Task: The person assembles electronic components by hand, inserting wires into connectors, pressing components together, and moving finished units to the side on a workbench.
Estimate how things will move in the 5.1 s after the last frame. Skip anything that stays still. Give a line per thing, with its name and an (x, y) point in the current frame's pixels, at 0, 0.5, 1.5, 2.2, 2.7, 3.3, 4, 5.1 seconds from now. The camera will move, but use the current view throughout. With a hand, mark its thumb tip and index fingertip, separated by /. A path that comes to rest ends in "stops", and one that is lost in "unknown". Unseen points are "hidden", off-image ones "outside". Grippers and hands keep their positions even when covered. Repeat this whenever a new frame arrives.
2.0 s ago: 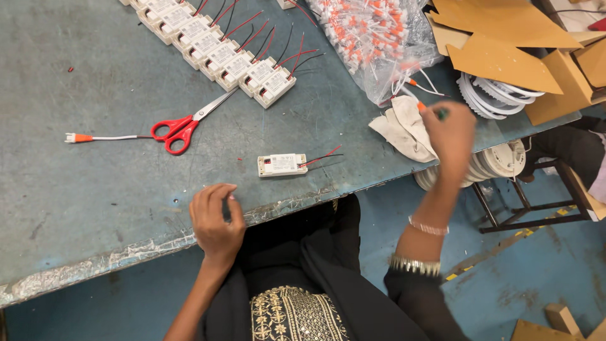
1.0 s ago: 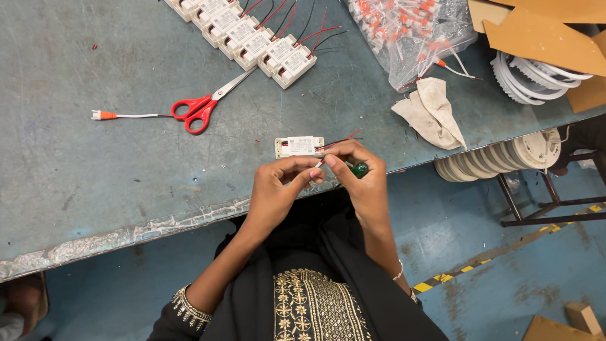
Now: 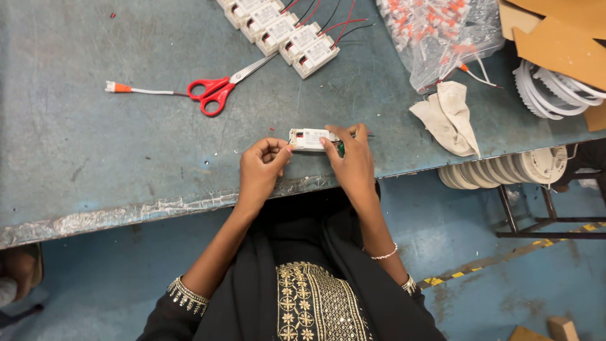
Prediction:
white LED driver module: (311, 140) (308, 157) (292, 151) (296, 152) (295, 158) stops
white cable with orange connector: (288, 144) (286, 154) (276, 148) (271, 155) (254, 162) (258, 163) (236, 186) (238, 186)
green-handled screwdriver: (341, 149) (324, 146) (283, 140) (290, 141) (292, 147) (289, 148) (293, 152) (314, 145)
left hand: (290, 148)/(289, 147) (285, 155)/(283, 154) (276, 151)/(275, 148) (283, 151)/(279, 147) (281, 156)/(277, 152) (286, 156)/(281, 151) stops
right hand: (323, 143)/(330, 127) (377, 126)/(367, 159) (302, 103)/(309, 139) (309, 101)/(316, 137) (321, 109)/(322, 145) (309, 114)/(315, 147) (311, 114)/(317, 147) (314, 114)/(322, 147)

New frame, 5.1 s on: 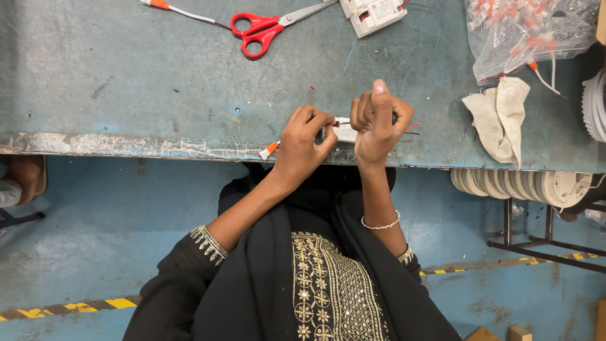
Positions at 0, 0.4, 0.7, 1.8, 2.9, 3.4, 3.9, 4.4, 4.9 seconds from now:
white LED driver module: (346, 131) (346, 130) (345, 131) (346, 130) (346, 130) (341, 129) (343, 132) (345, 132) outside
white cable with orange connector: (274, 147) (273, 147) (271, 145) (271, 140) (277, 135) (273, 145) (277, 151) (277, 151) outside
green-handled screwdriver: (371, 120) (370, 121) (370, 121) (376, 113) (383, 118) (376, 118) (365, 156) (373, 155) outside
left hand: (331, 128)/(331, 122) (331, 132)/(332, 123) (328, 132)/(330, 123) (333, 125)/(330, 119) (337, 124)/(332, 119) (336, 125)/(329, 123) (329, 136)/(329, 131) (332, 136)/(332, 130) (266, 108)/(263, 93)
right hand: (383, 85)/(378, 125) (383, 86)/(377, 126) (385, 87)/(377, 127) (390, 78)/(384, 116) (400, 83)/(391, 122) (384, 84)/(379, 120) (341, 161)/(349, 129) (348, 157)/(360, 129) outside

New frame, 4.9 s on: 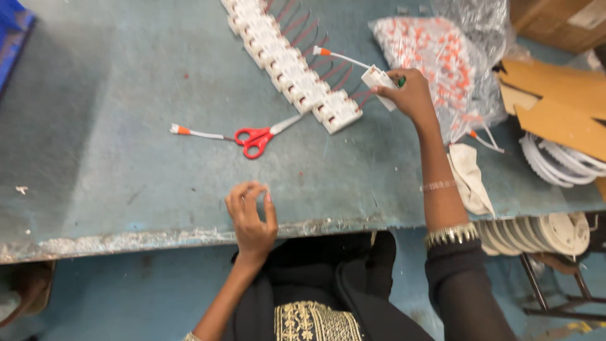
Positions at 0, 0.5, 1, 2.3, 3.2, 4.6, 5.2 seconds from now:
white LED driver module: (381, 86) (366, 44) (366, 44) (366, 44) (366, 44) (366, 44) hidden
white cable with orange connector: (341, 57) (351, 4) (351, 4) hidden hidden hidden hidden
green-handled screwdriver: (401, 81) (360, 84) (322, 87) (380, 218) hidden (446, 208) (423, 253)
red-handled scissors: (267, 134) (267, 134) (270, 132) (221, 138) stops
white LED driver module: (342, 117) (342, 117) (344, 126) (349, 205) stops
row of four white LED driver modules: (305, 88) (305, 88) (312, 94) (347, 165) (339, 166) stops
white cable with orange connector: hidden hidden hidden hidden hidden (439, 154) (399, 195)
left hand: (266, 198)/(262, 188) (264, 190)/(266, 183) (277, 151)/(273, 123) (362, 150)/(360, 130) (302, 195)/(299, 184) unknown
right hand: (370, 92)/(382, 80) (313, 38)/(317, 22) (305, 93)/(312, 79) (358, 225)/(371, 189) (461, 132)/(472, 134) (452, 174)/(436, 176) (413, 228)/(397, 227)

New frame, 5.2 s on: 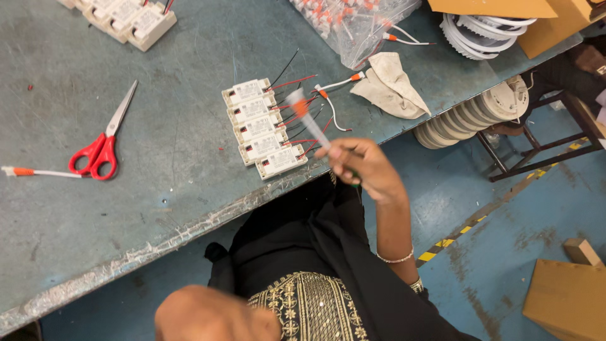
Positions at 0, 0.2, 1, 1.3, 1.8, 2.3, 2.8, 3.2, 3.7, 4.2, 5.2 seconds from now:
green-handled screwdriver: (352, 172) (317, 182) (320, 161) (309, 169) (289, 173) (290, 169) (261, 153) (251, 153) (255, 152) (256, 154) (267, 153)
white cable with orange connector: (311, 123) (247, 175) (285, 166) (288, 158) (262, 185) (241, 159) (244, 170) (242, 169) (243, 168) (247, 163) (235, 183)
right hand: (334, 152)/(322, 157) (299, 187)/(295, 194) (294, 163)/(293, 161) (293, 152)/(291, 153) (276, 152)/(281, 155) (285, 142)/(289, 150) (287, 110)/(293, 141) (264, 118)/(279, 147) (271, 111)/(283, 142) (271, 110)/(284, 141) (283, 110)/(294, 140)

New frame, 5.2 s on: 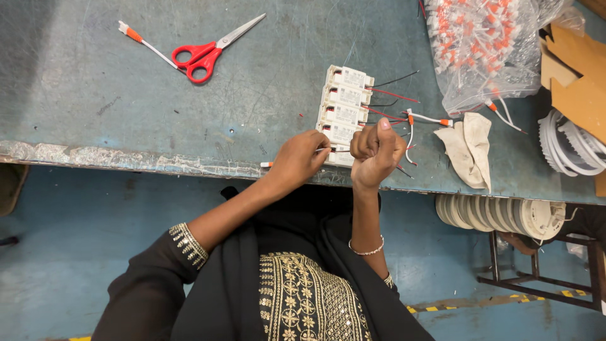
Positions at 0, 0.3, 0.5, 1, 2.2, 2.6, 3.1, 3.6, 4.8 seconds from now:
green-handled screwdriver: (347, 151) (346, 155) (360, 163) (338, 153) (341, 155) (342, 157) (342, 157) (343, 158) (357, 159)
white LED driver module: (342, 156) (340, 159) (342, 164) (336, 163) (340, 165) (342, 166) (342, 166) (342, 166) (350, 167)
white cable with orange connector: (294, 157) (292, 160) (289, 167) (288, 164) (275, 175) (275, 176) (274, 175) (274, 177) (284, 175)
left hand: (328, 151)/(325, 147) (326, 155)/(323, 151) (324, 162)/(320, 156) (323, 157)/(319, 152) (326, 165)/(326, 157) (327, 166)/(328, 157) (327, 166)/(326, 161) (328, 169)/(327, 162) (335, 162)/(332, 162)
right hand: (388, 123)/(377, 154) (393, 127)/(380, 157) (408, 139)/(390, 167) (375, 131)/(367, 162) (375, 117)/(371, 149) (375, 118)/(371, 150) (375, 119)/(370, 151) (377, 121)/(372, 154) (404, 124)/(394, 154)

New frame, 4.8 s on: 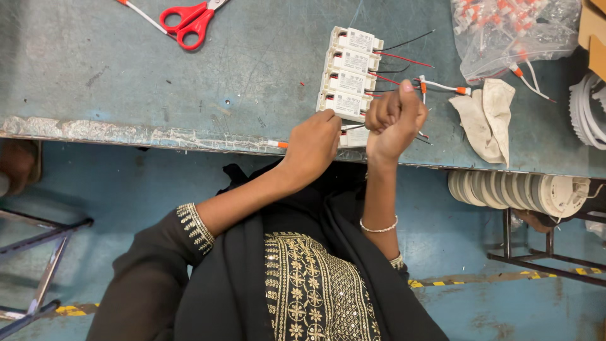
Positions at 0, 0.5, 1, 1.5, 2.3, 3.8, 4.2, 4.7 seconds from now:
green-handled screwdriver: (360, 126) (377, 156) (428, 28) (444, 55) (473, 105) (372, 141) (365, 141) (356, 112)
white LED driver module: (353, 136) (353, 141) (390, 14) hidden hidden hidden hidden hidden
white cable with orange connector: (282, 145) (279, 143) outside hidden hidden hidden hidden hidden
white cable with orange connector: (446, 87) (446, 87) (446, 87) (446, 87) (433, 88) (335, 105) (335, 109) (307, 100)
left hand: (337, 131)/(334, 131) (333, 131)/(337, 126) (285, 104)/(272, 81) (280, 98)/(278, 88) (300, 104)/(301, 92) (328, 109)/(329, 111) (329, 111)/(331, 113) (311, 100)/(309, 101)
right hand: (412, 85)/(400, 120) (354, 159)/(363, 129) (389, 29)/(399, 19) outside (444, 90)/(438, 88) (348, 118)/(355, 115) (338, 117)/(343, 115) (336, 100)/(347, 90)

